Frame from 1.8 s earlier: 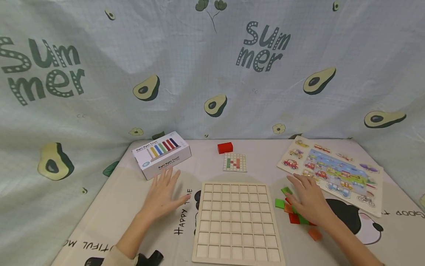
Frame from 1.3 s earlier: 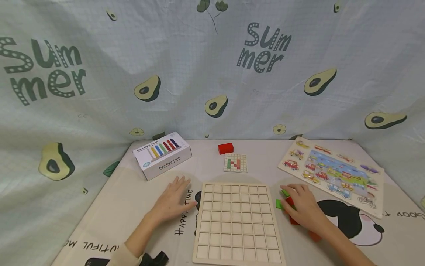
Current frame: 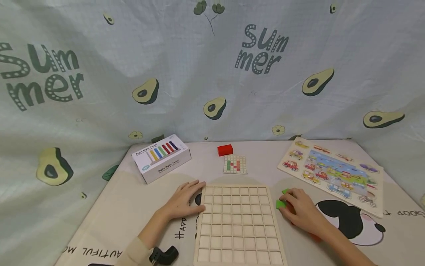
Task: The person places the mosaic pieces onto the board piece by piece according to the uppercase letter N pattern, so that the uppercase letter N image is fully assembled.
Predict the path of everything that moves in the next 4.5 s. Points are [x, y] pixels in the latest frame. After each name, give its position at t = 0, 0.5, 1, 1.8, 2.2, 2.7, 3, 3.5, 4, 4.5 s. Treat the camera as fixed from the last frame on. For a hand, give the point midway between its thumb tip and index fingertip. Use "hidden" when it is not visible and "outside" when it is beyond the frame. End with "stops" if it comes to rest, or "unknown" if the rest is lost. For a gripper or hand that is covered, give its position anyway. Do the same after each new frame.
green square mosaic tile: [281, 204] [281, 204] [281, 203] [280, 203] [279, 204] [279, 200] [276, 197] [263, 193] [247, 192] [236, 201]
right hand: [277, 204] [276, 205] [276, 205] [276, 203] [277, 202] [277, 197] [275, 194] [262, 189] [245, 188] [232, 197]

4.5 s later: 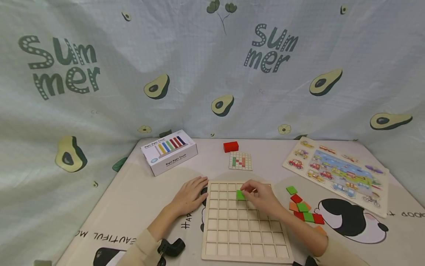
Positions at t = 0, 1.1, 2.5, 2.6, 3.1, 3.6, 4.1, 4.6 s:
green square mosaic tile: [241, 195] [224, 203] stops
right hand: [237, 191] [221, 199] stops

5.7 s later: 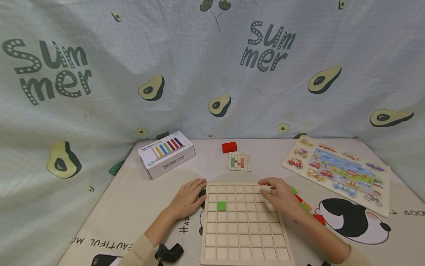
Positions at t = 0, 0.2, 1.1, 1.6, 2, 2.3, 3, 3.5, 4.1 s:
right hand: [256, 188] [264, 185] [289, 187] [288, 190] [288, 190] [286, 189] stops

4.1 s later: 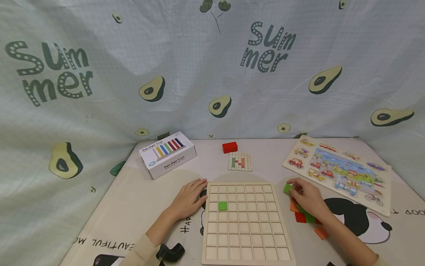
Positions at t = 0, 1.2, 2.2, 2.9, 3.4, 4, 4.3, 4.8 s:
green square mosaic tile: [288, 189] [257, 196] [227, 212] [222, 215] stops
right hand: [285, 187] [254, 194] [223, 209] [218, 212] stops

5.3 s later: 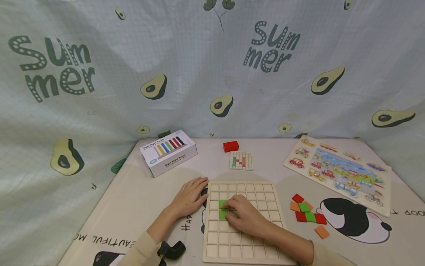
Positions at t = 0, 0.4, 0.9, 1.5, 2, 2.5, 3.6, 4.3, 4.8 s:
green square mosaic tile: [303, 207] [303, 207] [303, 207] [303, 207] [303, 207] [304, 206] [306, 207] [303, 208] [289, 206]
right hand: [221, 212] [228, 207] [252, 203] [281, 199] [294, 200] [298, 207] [298, 208] [295, 206] [283, 204]

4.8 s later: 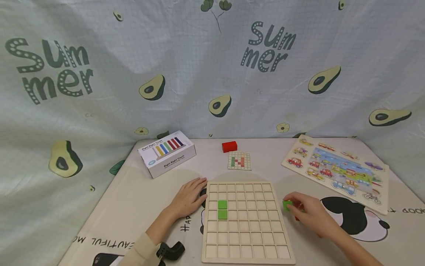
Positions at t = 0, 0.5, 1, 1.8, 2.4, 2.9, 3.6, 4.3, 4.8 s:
green square mosaic tile: [288, 205] [272, 207] [259, 211] [243, 217] [227, 220] [222, 224] stops
right hand: [281, 204] [267, 206] [254, 210] [238, 216] [224, 218] [219, 221] stops

